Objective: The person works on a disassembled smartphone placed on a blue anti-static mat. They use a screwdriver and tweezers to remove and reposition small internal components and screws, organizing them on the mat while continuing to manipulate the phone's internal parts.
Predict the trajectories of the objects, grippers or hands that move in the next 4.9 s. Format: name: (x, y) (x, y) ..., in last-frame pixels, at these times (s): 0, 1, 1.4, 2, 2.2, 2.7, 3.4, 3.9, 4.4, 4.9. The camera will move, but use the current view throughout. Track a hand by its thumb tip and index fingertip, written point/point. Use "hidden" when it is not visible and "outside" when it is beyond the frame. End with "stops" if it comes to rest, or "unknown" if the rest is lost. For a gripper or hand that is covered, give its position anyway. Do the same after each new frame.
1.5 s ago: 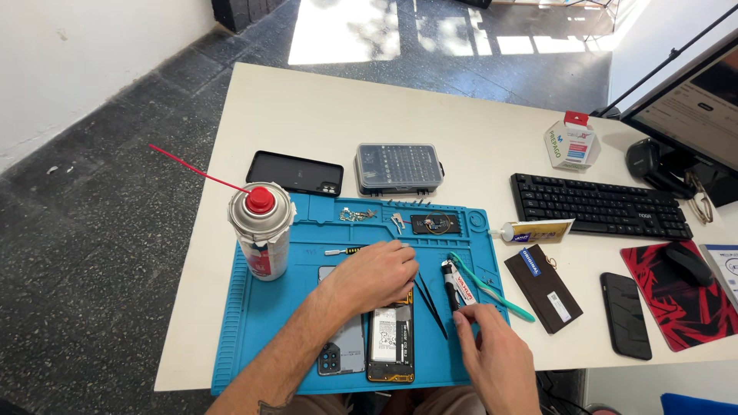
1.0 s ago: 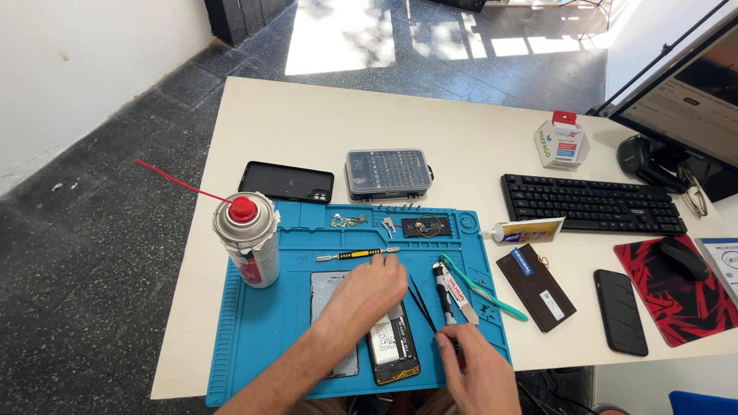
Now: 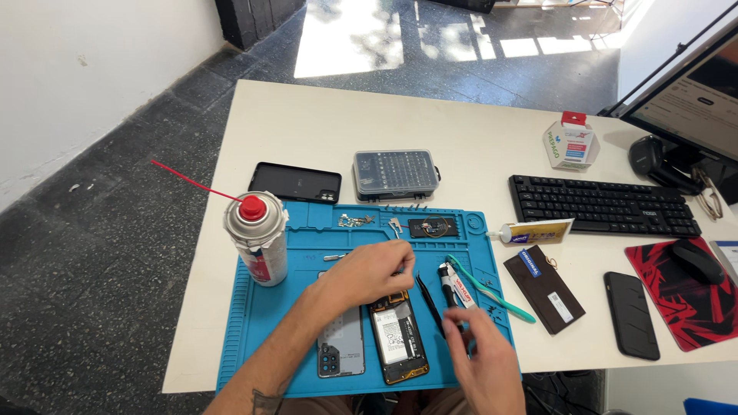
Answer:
spray can with red straw: (261, 242) (261, 242) (261, 242) (261, 242) (261, 242) (261, 242) (261, 242) (261, 242) (470, 318) (467, 325)
black and silver precision screwdriver: (452, 302) (453, 312) (453, 312) (453, 308) (486, 298) (445, 293) (432, 313) (430, 319) (428, 325) (428, 325)
left hand: (403, 273)/(400, 275) (410, 242)/(409, 245) (392, 226)/(390, 233) (392, 303)/(393, 278) (391, 304)/(393, 280) (399, 296)/(398, 282) (406, 280)/(408, 280) (409, 271)/(406, 275) (384, 231)/(379, 236) (379, 233)/(372, 236)
right hand: (447, 326)/(444, 319) (448, 241)/(443, 239) (483, 226)/(480, 224) (446, 316)/(474, 329) (463, 300)/(474, 300) (430, 324)/(460, 346) (431, 334)/(458, 355) (266, 296)/(308, 188) (461, 314)/(454, 234) (456, 341)/(445, 280)

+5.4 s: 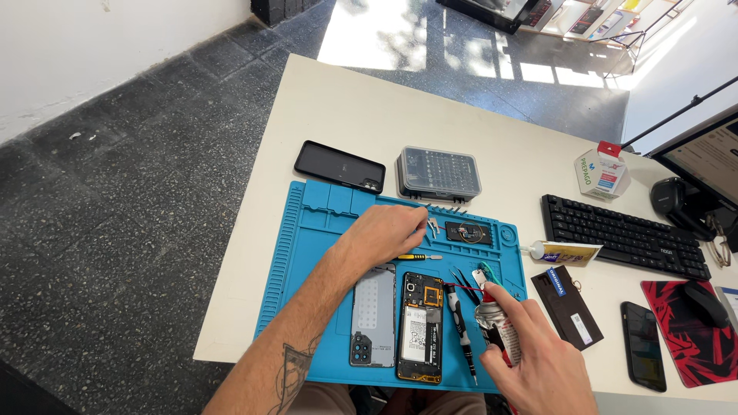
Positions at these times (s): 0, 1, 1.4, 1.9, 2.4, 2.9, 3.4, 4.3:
spray can with red straw: (502, 334) (365, 274) (311, 243) (323, 238) stops
black and silver precision screwdriver: (461, 329) (461, 329) (461, 329) (528, 333) (488, 300) (496, 293) (499, 293) (468, 303)
left hand: (422, 228)/(412, 231) (391, 309)/(365, 257) (340, 272)/(298, 233) (402, 315)/(400, 305) (444, 321)/(437, 289) stops
right hand: (496, 349)/(489, 285) (466, 320)/(488, 334) (470, 302)/(480, 299) (499, 316)/(518, 333) (451, 281)/(457, 279) (454, 284)/(457, 291) (454, 284)/(458, 290) (476, 301)/(498, 316)

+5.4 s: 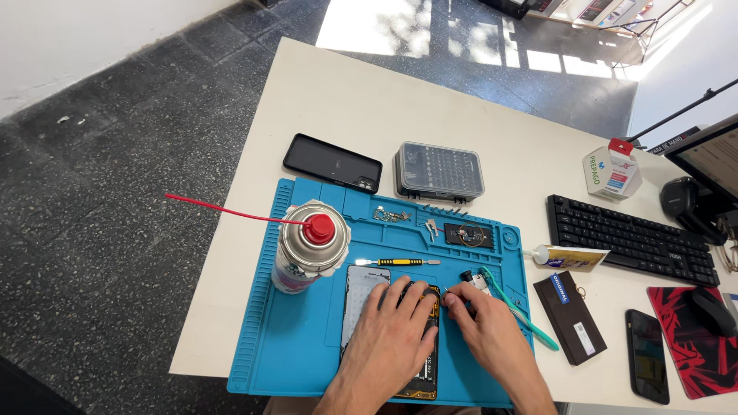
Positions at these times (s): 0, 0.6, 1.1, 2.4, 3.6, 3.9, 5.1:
black tweezers: (467, 307) (467, 305) (458, 306) hidden (442, 286) (436, 282) (431, 284)
right hand: (449, 296)/(446, 309) (449, 294)/(445, 308) (447, 304)/(444, 306) (446, 301)/(444, 303) (436, 286)/(443, 285) stops

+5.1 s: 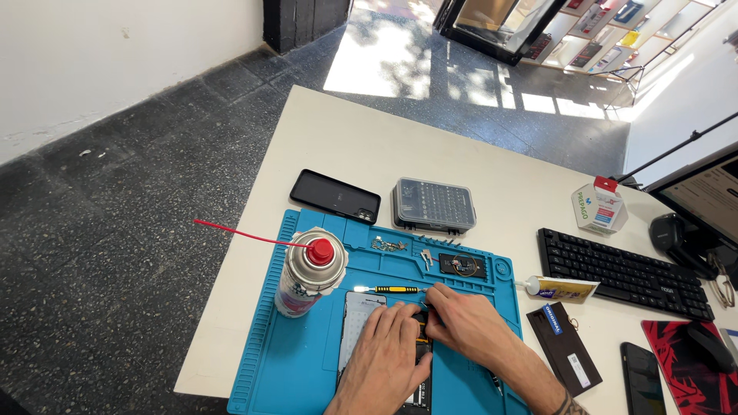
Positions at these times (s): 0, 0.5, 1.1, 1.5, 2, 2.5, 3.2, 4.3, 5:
black and silver precision screwdriver: (463, 310) (463, 310) (463, 310) (463, 310) (463, 310) (463, 310) (463, 310) (463, 310) (483, 332)
black tweezers: (427, 312) (469, 313) (456, 326) (454, 325) (453, 325) (451, 324) (455, 331) hidden (443, 414)
left hand: (431, 355)/(416, 330) (433, 356)/(417, 329) (433, 354)/(418, 329) (435, 355)/(420, 323) (433, 355)/(419, 323) (433, 354)/(420, 324) (432, 353)/(422, 327) (372, 313)/(385, 334) (404, 323)/(400, 326)
right hand: (431, 314)/(438, 314) (452, 306)/(448, 308) (437, 321)/(439, 333) (437, 325)/(441, 334) (436, 323)/(442, 332) (437, 319)/(443, 331) (432, 323)/(440, 324) (452, 342)/(465, 361) (448, 328)/(443, 318)

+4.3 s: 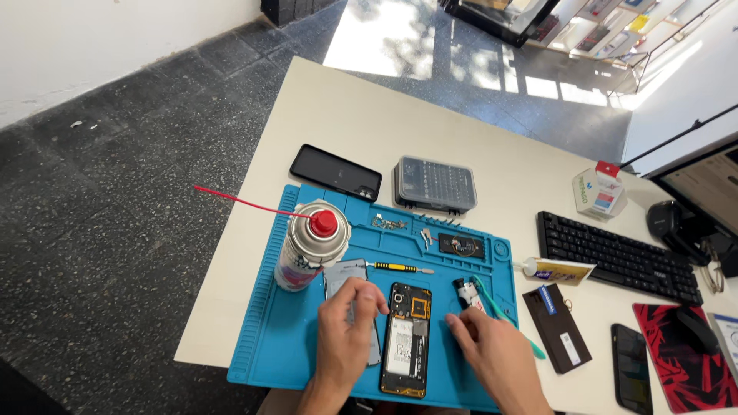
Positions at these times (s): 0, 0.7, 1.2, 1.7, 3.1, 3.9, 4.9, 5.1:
black and silver precision screwdriver: (464, 297) (479, 310) (465, 293) (471, 285) (453, 282) (422, 278) (434, 268) (440, 269)
left hand: (371, 288)/(382, 309) (402, 299)/(398, 302) (401, 282)/(400, 290) (374, 284)/(386, 294) (404, 301)/(394, 284) (450, 295)/(420, 278) (417, 261)/(421, 264) (413, 267)/(422, 272)
right hand: (447, 319)/(460, 338) (445, 306)/(439, 296) (453, 322)/(470, 341) (466, 315)/(466, 324) (409, 292)/(415, 293) (421, 267)/(437, 271) (449, 282)/(445, 275) (448, 281)/(441, 273)

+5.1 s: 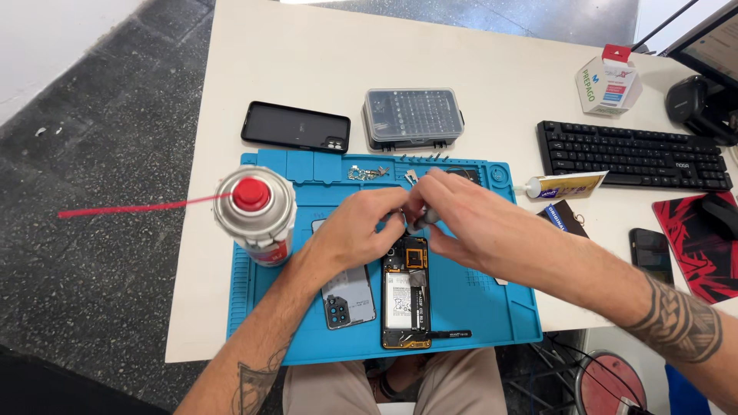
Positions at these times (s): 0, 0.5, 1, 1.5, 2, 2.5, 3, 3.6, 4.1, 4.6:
black and silver precision screwdriver: (424, 218) (441, 207) (468, 227) (465, 232) (462, 231) (464, 231) (476, 223) (468, 249) (461, 254) (461, 254)
black tweezers: (445, 334) (445, 334) (445, 334) (445, 334) (445, 334) (445, 334) (445, 334) (445, 334) (441, 328) (427, 244)
left hand: (395, 220)/(407, 224) (427, 229)/(428, 218) (423, 215)/(425, 195) (402, 213)/(396, 220) (392, 226)/(395, 226) (394, 224)/(395, 225) (390, 239)/(388, 241) (394, 236)/(394, 245) (391, 225)/(384, 229) (405, 272)/(382, 239)
right hand: (434, 230)/(424, 223) (418, 251)/(428, 252) (419, 232)/(423, 232) (413, 234)/(418, 237) (409, 235)/(414, 237) (409, 233)/(414, 237) (424, 225)/(427, 229) (443, 276)/(481, 293) (430, 337)/(436, 331) (405, 242)/(409, 251)

